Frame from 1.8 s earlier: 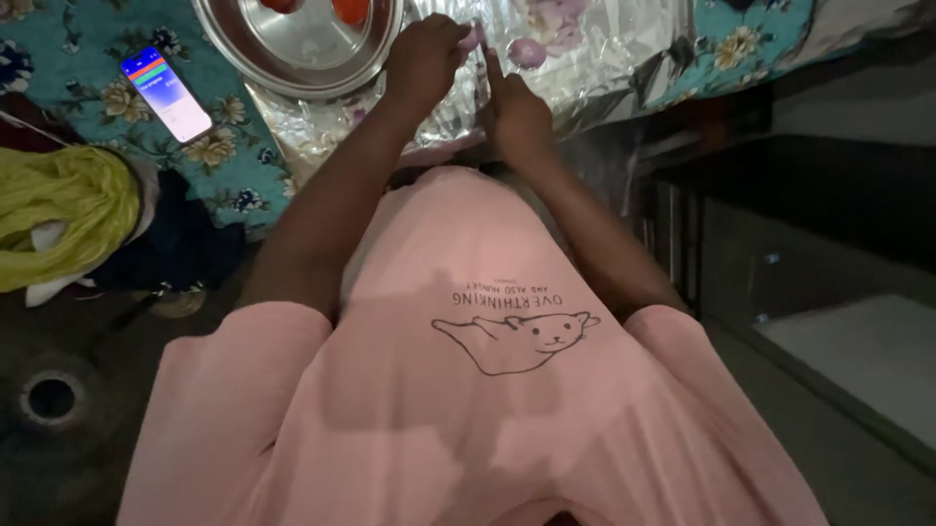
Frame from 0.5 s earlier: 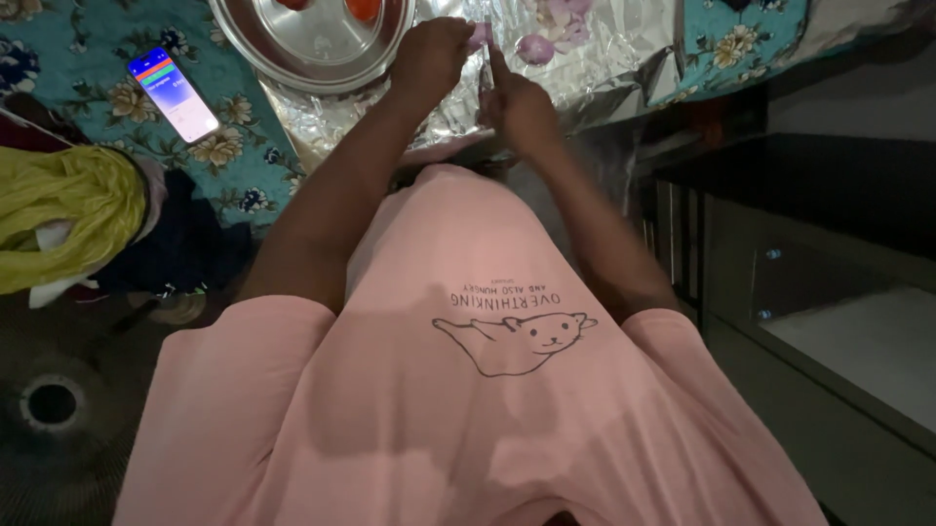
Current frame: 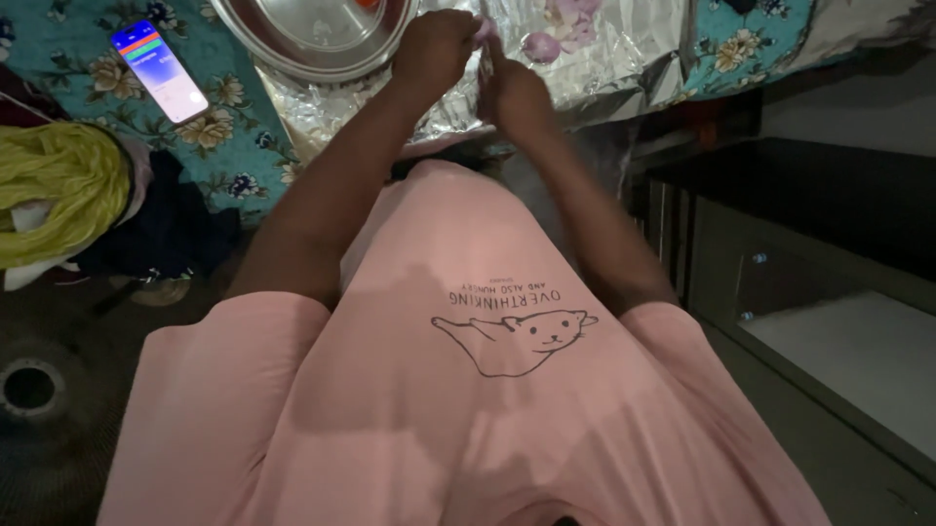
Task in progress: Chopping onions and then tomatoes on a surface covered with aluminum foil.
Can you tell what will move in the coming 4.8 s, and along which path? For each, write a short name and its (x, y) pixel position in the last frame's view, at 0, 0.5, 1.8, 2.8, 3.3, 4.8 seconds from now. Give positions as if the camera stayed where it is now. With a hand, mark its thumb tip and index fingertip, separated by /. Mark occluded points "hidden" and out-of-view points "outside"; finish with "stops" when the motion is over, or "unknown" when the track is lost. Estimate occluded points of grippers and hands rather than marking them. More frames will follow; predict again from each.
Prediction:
pink-handled knife: (488, 47) (491, 70) (490, 50) (493, 60) (481, 52) (489, 70)
right hand: (487, 85)/(491, 28) (476, 127)/(496, 68) (487, 93)/(491, 41) (488, 82)/(501, 70) (476, 76)/(475, 79) (491, 110)/(496, 78)

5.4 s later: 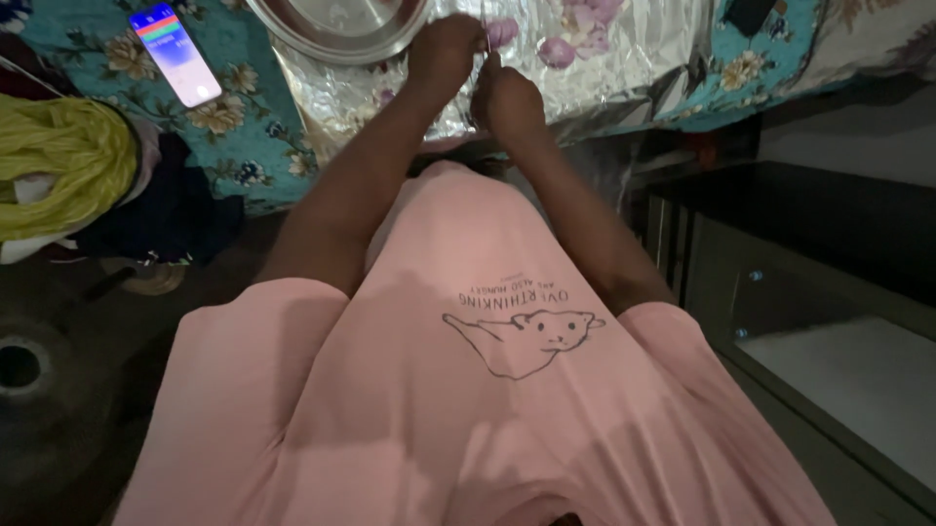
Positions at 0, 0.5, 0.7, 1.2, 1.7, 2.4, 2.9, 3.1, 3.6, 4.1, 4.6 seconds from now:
pink-handled knife: (488, 58) (496, 93) (539, 53) (530, 17) (520, 20) (530, 24) (525, 14) (519, 11) (514, 11) (526, 9) (527, 1)
left hand: (476, 42)/(476, 42) (478, 29)/(478, 28) (482, 42)/(484, 13) (485, 31)/(485, 11) (500, 45)/(487, 17) (493, 53)/(484, 11) (498, 39)/(489, 20) (496, 38)/(490, 20) (497, 37)/(500, 9) (492, 42)/outside (490, 39)/outside
right hand: (479, 96)/(488, 62) (506, 128)/(509, 102) (533, 72)/(534, 65) (520, 26)/(534, 22) (519, 16)/(526, 14) (528, 36)/(535, 32) (523, 22)/(531, 19) (519, 20)/(526, 17) (510, 21)/(521, 9) (521, 21)/(528, 19) (524, 12)/(528, 8)

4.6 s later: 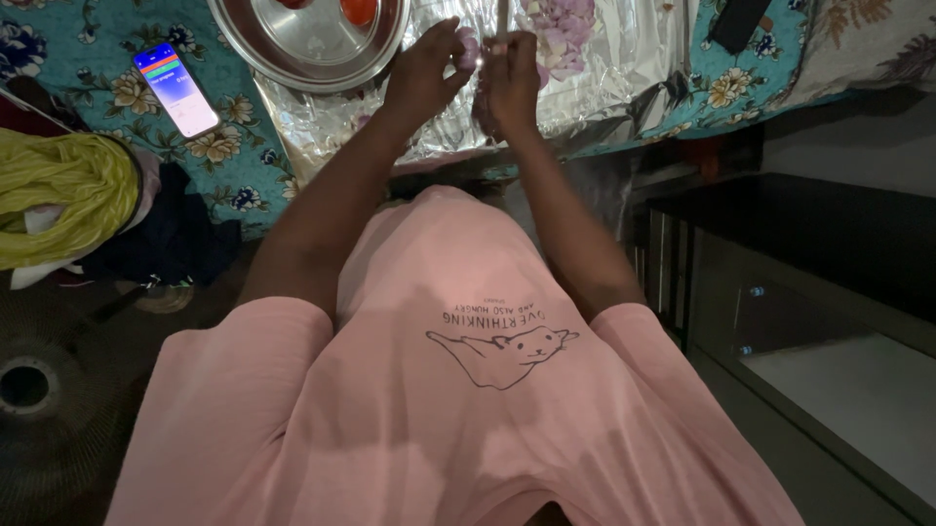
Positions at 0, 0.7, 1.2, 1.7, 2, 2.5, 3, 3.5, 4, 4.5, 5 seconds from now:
pink-handled knife: (502, 35) (492, 61) (479, 79) (476, 78) (476, 101) (483, 118) (481, 76) (476, 81) (474, 94) (474, 118) (476, 80)
left hand: (467, 71)/(458, 19) (466, 75)/(464, 48) stops
right hand: (499, 45)/(503, 42) (499, 74)/(500, 63) (472, 97)/(482, 62) (468, 118)/(480, 66) (475, 122)/(482, 105) (479, 143)/(487, 122) (463, 124)/(480, 97) (472, 112)/(481, 85) (471, 132)/(481, 105) (469, 157)/(480, 142) (469, 103)/(476, 92)

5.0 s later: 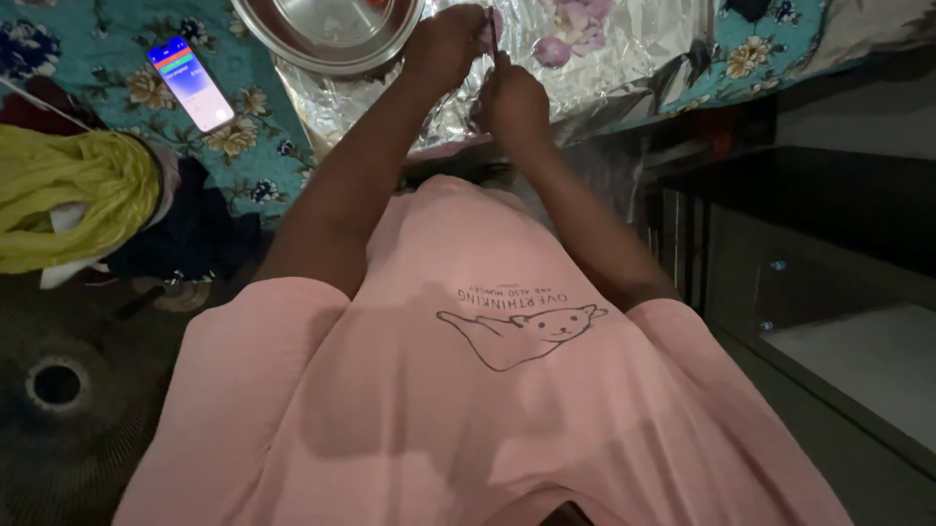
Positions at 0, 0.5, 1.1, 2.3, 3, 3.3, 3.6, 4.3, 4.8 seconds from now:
pink-handled knife: (494, 53) (489, 53) (487, 83) (489, 52) (487, 80) (497, 96) (481, 73) (519, 54) (509, 111)
peeled red onion half: (490, 31) (490, 33) (486, 36) (490, 24) (499, 28) (498, 34) (531, 20) (531, 20) hidden
left hand: (486, 46)/(481, 27) (479, 43)/(475, 34) (475, 41)/(474, 36) (481, 43)/(485, 29) (472, 37)/(475, 39) (457, 43)/(476, 27) (456, 47)/(470, 21) (482, 49)/(480, 48) (539, 66)/(543, 51)
right hand: (487, 77)/(494, 66) (486, 79)/(492, 53) (486, 116)/(492, 91) (478, 85)/(488, 62) (488, 107)/(492, 101) (490, 119)/(501, 100) (492, 103)/(494, 93) (514, 77)/(523, 58) (510, 130)/(512, 108)

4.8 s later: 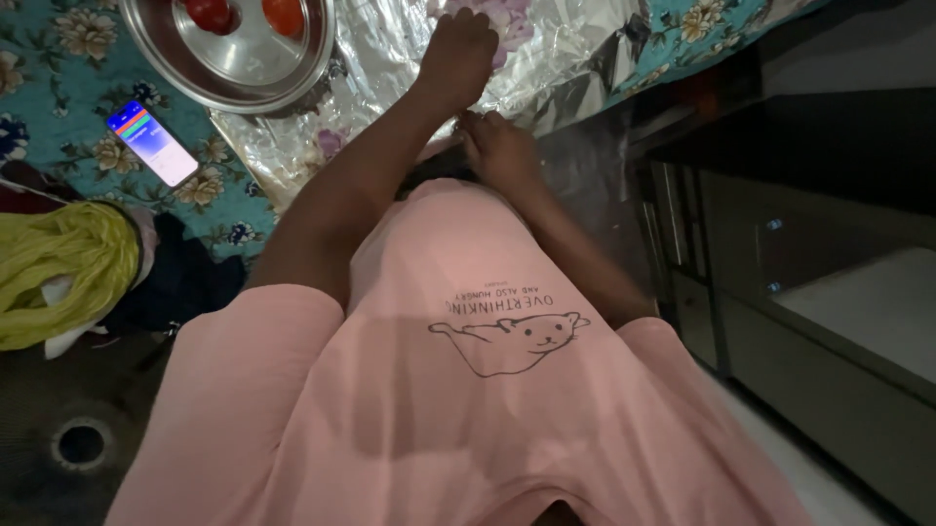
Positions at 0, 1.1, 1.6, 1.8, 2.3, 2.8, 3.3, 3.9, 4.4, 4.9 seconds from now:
pink-handled knife: (459, 117) (451, 53) (441, 54) (440, 51) (446, 61) (435, 58) stops
peeled red onion half: (496, 57) (408, 42) (418, 35) (422, 36) stops
left hand: (484, 66)/(486, 51) (408, 50)/(399, 31) (415, 44)/(413, 27) (414, 41)/(415, 27) (420, 44)/(415, 36) (410, 46)/(411, 45) (411, 51)/(414, 38) (418, 51)/(422, 41) (415, 39)/(414, 33) (414, 49)/(415, 42)
right hand: (464, 135)/(462, 113) (455, 77)/(455, 62) (454, 91)/(451, 54) (448, 93)/(443, 51) (449, 110)/(451, 66) (433, 91)/(433, 46) (444, 99)/(441, 47) (439, 104)/(438, 45) (445, 100)/(434, 46) (442, 108)/(441, 51)

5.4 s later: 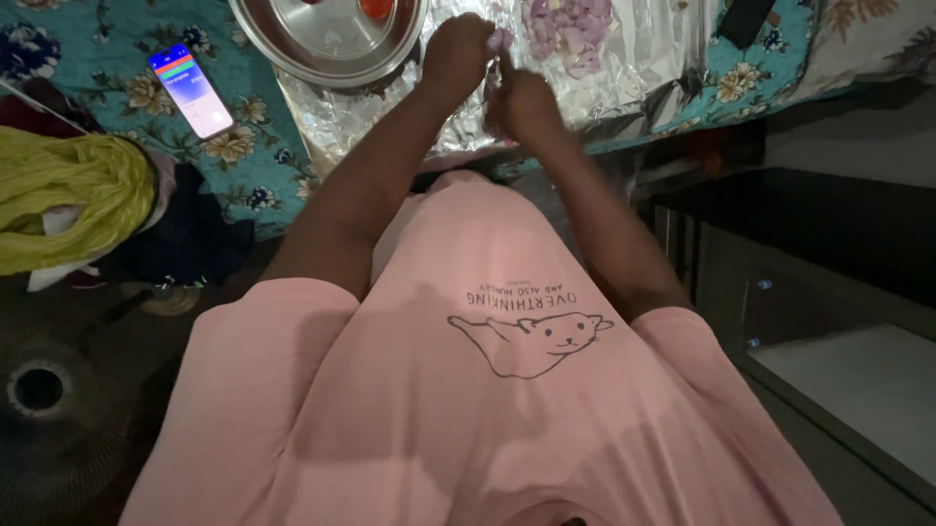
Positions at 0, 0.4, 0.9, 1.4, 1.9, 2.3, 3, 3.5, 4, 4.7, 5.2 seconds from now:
pink-handled knife: (503, 56) (514, 61) (509, 58) (506, 67) (519, 48) (507, 40) (507, 71) (511, 60) (517, 49) (505, 78) (511, 53)
peeled red onion half: (497, 41) (505, 41) (509, 40) (508, 34) (510, 25) (513, 20) (511, 30) stops
left hand: (494, 41)/(488, 40) (491, 47)/(494, 40) (504, 36)/(496, 46) (490, 38)/(497, 31) (487, 36)/(496, 26) (501, 25)/(499, 25) (490, 39)/(496, 31) (493, 36)/(495, 31) (502, 41)/(498, 39) (488, 40)/(490, 38) (493, 37)/(490, 37)
right hand: (498, 95)/(499, 54) (507, 105)/(515, 53) (501, 93)/(509, 40) (498, 113)/(513, 45) (520, 100)/(524, 36) (501, 91)/(512, 31) (510, 115)/(511, 72) (505, 111)/(512, 53) (518, 87)/(518, 38) (505, 127)/(512, 68) (511, 92)/(514, 45)

